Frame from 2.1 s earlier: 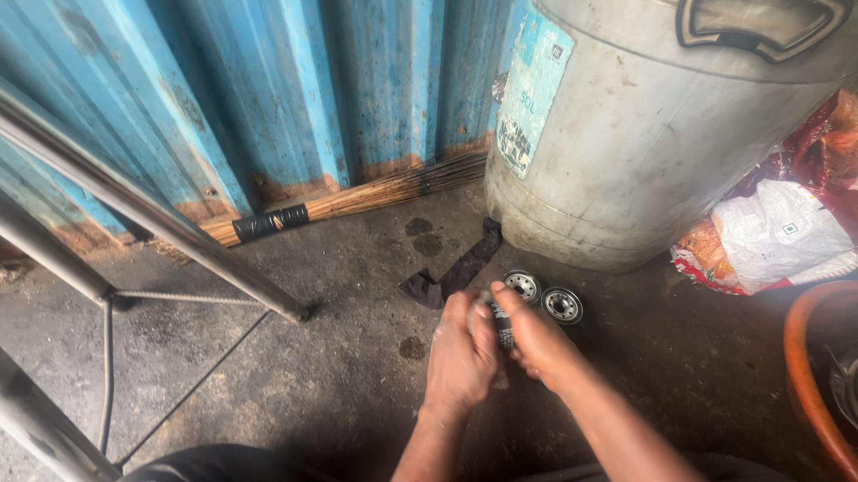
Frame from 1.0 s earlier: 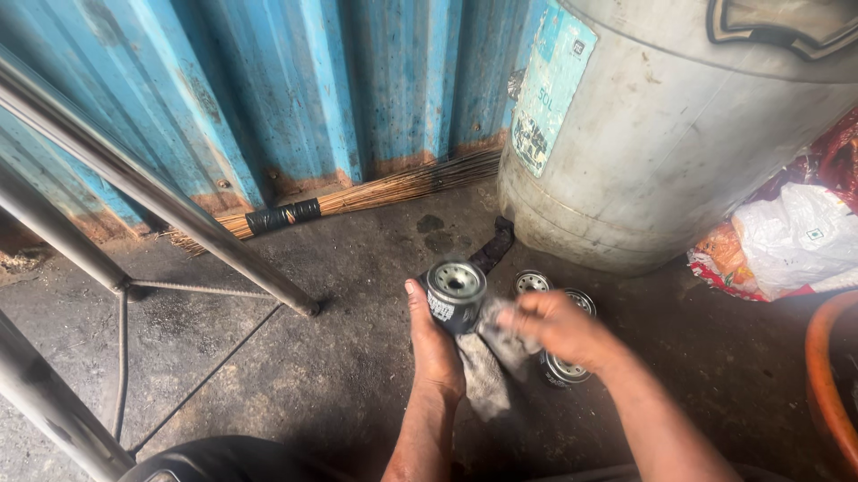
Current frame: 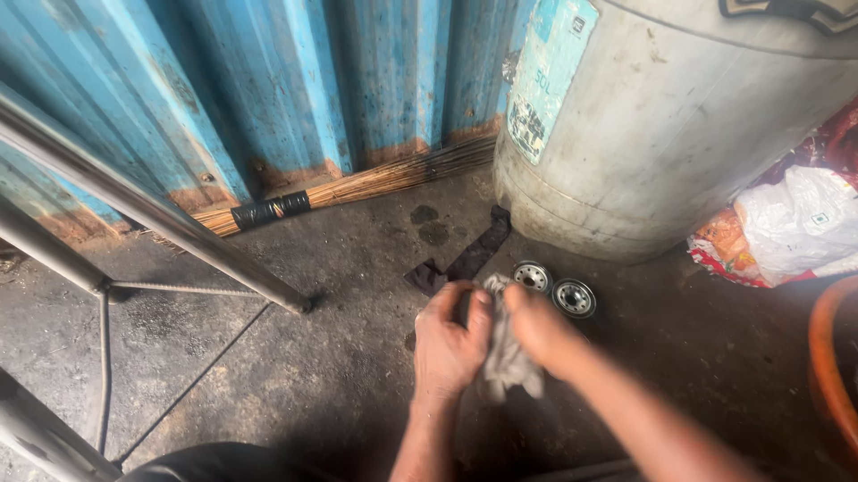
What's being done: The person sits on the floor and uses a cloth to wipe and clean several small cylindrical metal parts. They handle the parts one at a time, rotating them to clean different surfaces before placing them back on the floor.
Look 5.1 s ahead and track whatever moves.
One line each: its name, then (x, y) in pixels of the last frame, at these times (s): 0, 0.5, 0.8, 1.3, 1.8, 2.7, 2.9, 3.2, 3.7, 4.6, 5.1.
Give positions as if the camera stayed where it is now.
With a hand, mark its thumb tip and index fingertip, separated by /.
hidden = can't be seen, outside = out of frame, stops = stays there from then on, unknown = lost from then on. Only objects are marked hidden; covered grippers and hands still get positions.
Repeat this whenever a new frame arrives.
black cylindrical oil filter: (469, 312) (456, 303) (447, 297) (413, 292) (433, 294) (490, 290) (496, 301) (478, 288) (490, 295) (486, 303) (473, 299)
light grey wiping cloth: (507, 348) (489, 317) (538, 411) (489, 428) stops
flat metal scraper blade: hidden hidden (480, 324) (468, 333) (485, 312) (527, 262) (523, 264) (517, 268) (515, 271) hidden hidden
left hand: (483, 292)/(477, 286) (455, 277)/(482, 301) (405, 281)/(429, 268) (370, 285)/(411, 278) (390, 277)/(421, 274) (519, 302)/(479, 257) (525, 323)/(492, 267) (504, 297)/(471, 264) (508, 303)/(482, 265) (488, 309)/(456, 257) (497, 305)/(471, 269)
right hand: (509, 282)/(489, 298) (480, 312)/(480, 281) (507, 348)/(483, 335) (489, 332)/(458, 321) (500, 467)/(491, 415) (544, 270)/(531, 258) (521, 290)/(508, 275) (533, 277)/(525, 261) (531, 276)/(524, 265) (521, 294)/(501, 274) (512, 296)/(493, 277)

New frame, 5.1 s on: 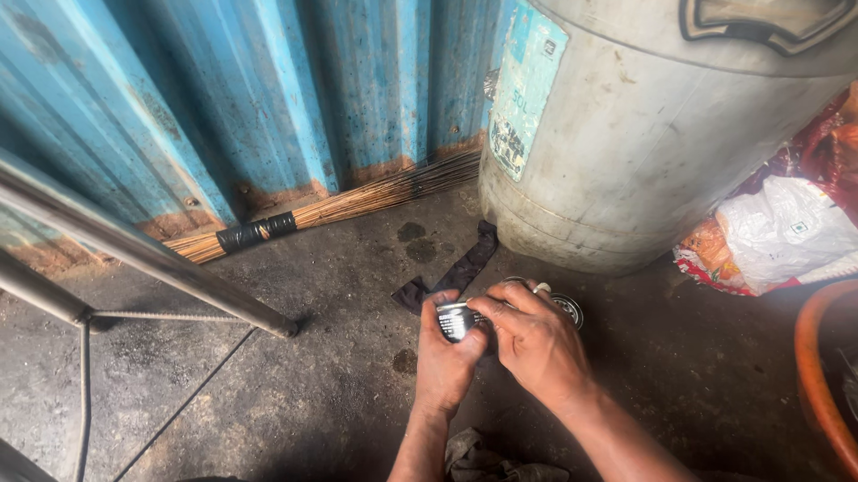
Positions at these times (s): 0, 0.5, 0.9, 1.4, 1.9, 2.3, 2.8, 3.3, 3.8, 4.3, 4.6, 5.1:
black cylindrical oil filter: (459, 323) (467, 327) (460, 320) (458, 325) (462, 325) (456, 320) (471, 325) (472, 318) (472, 316) (468, 320) (484, 334) (461, 354)
flat metal scraper blade: hidden (490, 298) (493, 300) (510, 279) (487, 296) (485, 294) (481, 291) (478, 288) (496, 286) (502, 286) (494, 286) (450, 326)
left hand: (482, 329)/(457, 292) (480, 329)/(470, 296) (481, 332)/(453, 295) (449, 314)/(457, 283) (440, 316)/(455, 292) (474, 313)/(449, 288) (489, 336)/(458, 276) (488, 341)/(438, 268) (488, 328)/(471, 282) (493, 322)/(455, 291) (458, 308)/(462, 293) (434, 335)/(461, 327)
right hand: (496, 320)/(477, 302) (504, 303)/(492, 293) (504, 305)/(496, 288) (522, 292)/(517, 275) (502, 297)/(496, 291) (502, 304)/(493, 288) (497, 319)/(482, 295) (498, 307)/(492, 286) (508, 300)/(498, 286) (513, 299)/(508, 283) (507, 296)/(499, 284) (465, 325)/(453, 317)

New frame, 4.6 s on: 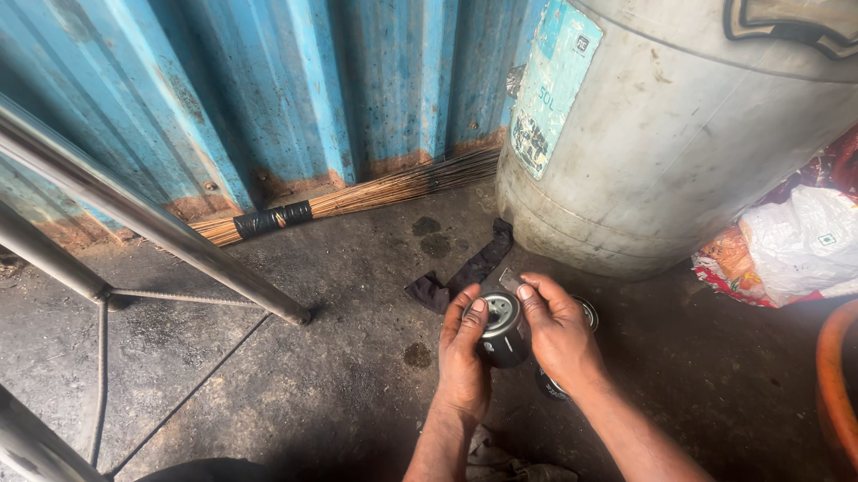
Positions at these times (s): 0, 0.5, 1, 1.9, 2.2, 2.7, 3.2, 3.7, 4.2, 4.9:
black cylindrical oil filter: (500, 329) (474, 349) (481, 349) (474, 345) (482, 349) (483, 350) (484, 342) stops
flat metal scraper blade: (511, 281) (467, 320) (472, 315) (465, 323) (470, 319) (480, 311) (490, 303) hidden hidden hidden
left hand: (476, 302)/(479, 287) (447, 328)/(475, 321) (440, 325)/(473, 325) (429, 307)/(465, 323) (429, 308)/(477, 323) (429, 309)/(479, 327) (423, 308)/(475, 318) (434, 305)/(481, 319) (434, 304)/(478, 317) (439, 302)/(482, 308)
right hand: (524, 292)/(517, 280) (482, 320)/(470, 311) (485, 310)/(471, 305) (477, 323)/(469, 318) (486, 318)/(476, 317) (487, 320)/(476, 321) (506, 305)/(493, 298) (497, 311)/(485, 302) (499, 310)/(489, 308) (500, 316)/(488, 313)

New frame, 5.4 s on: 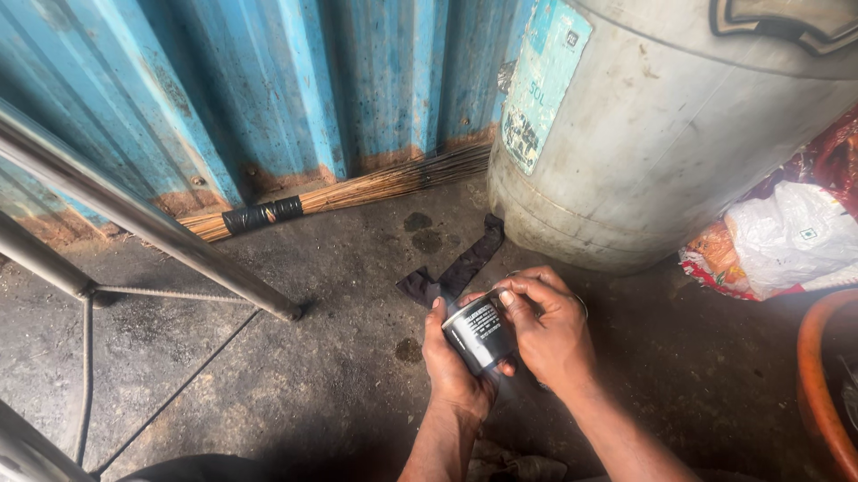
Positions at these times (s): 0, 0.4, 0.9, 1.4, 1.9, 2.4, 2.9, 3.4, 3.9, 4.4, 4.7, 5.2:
flat metal scraper blade: (493, 293) (497, 296) (505, 290) (513, 284) (487, 294) (476, 315) (482, 305) (488, 295) hidden hidden hidden (468, 305)
left hand: (433, 300)/(483, 296) (435, 302)/(478, 302) (439, 301)/(477, 299) (438, 304)/(482, 304) (435, 299)/(482, 304) (429, 306)/(476, 303) (452, 299)/(474, 288) (447, 298)/(473, 289) (441, 297)/(466, 284) (432, 294)/(471, 291) (426, 296)/(473, 291) (439, 290)/(469, 287)
right hand: (504, 293)/(498, 291) (507, 292)/(498, 287) (502, 302)/(492, 296) (522, 288)/(520, 280) (504, 301)/(496, 301) (497, 307)/(488, 303) (509, 298)/(500, 297) (507, 289)/(500, 282) (503, 290)/(493, 285) (499, 305)/(489, 294) (504, 301)/(492, 293) (492, 313)/(478, 302)

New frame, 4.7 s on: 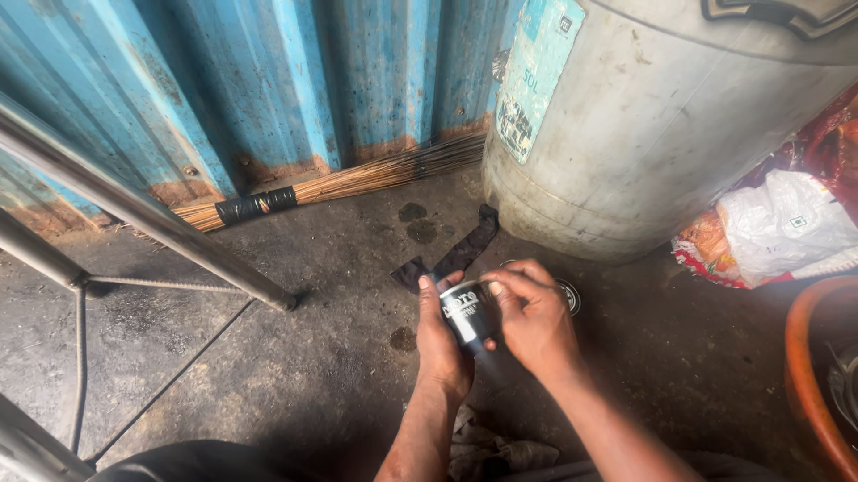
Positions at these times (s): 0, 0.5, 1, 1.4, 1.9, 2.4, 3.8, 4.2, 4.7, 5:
black cylindrical oil filter: (468, 315) (474, 314) (475, 319) (466, 316) (481, 311) (470, 316) (445, 296) (449, 293) (440, 302) (466, 309)
light grey wiping cloth: (491, 449) (491, 449) (491, 449) (491, 449) (491, 449) (491, 449) (455, 438) (568, 315) (463, 322) (496, 358)
flat metal scraper blade: hidden (459, 290) (458, 291) (457, 292) (475, 281) hidden (484, 343) stops
left hand: (418, 281)/(465, 277) (431, 276)/(461, 273) (448, 281)/(462, 276) (427, 287)/(462, 274) (446, 285)/(455, 269) (430, 281)/(463, 277) (391, 278)/(429, 267) (409, 276)/(422, 270) (421, 282)/(443, 284) (464, 301)/(470, 302)
right hand: (495, 286)/(483, 278) (484, 298)/(469, 287) (480, 293)/(468, 282) (485, 298)/(469, 284) (498, 278)/(489, 271) (484, 300)/(467, 292) (493, 433)/(482, 420) (578, 289)/(571, 293) (460, 341)/(462, 279) (500, 298)/(489, 305)

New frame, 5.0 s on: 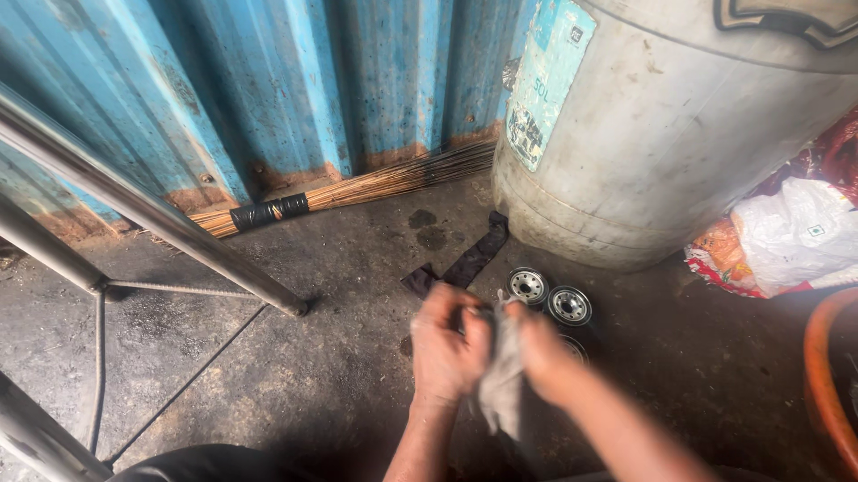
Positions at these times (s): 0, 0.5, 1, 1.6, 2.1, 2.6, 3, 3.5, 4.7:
black cylindrical oil filter: (473, 319) (463, 309) (464, 316) (483, 319) (486, 318) (490, 317) (482, 315) (473, 314) (491, 317)
light grey wiping cloth: (503, 368) (506, 311) (509, 376) (523, 379) (490, 344) (560, 303) (513, 349) (490, 324) (537, 362)
left hand: (471, 311)/(477, 312) (433, 297)/(442, 293) (471, 302)/(470, 294) (492, 305)/(489, 299) (466, 284)/(469, 303) (470, 293)/(475, 293) (481, 293)/(477, 291) (454, 283)/(476, 307) (465, 280)/(455, 271)
right hand: (508, 307)/(496, 315) (519, 314)/(495, 286) (510, 293)/(489, 308) (514, 290)/(490, 296) (494, 307)/(492, 294) (575, 272)/(539, 271) (513, 283)/(483, 305) (480, 318)/(480, 297) (517, 291)/(489, 324)

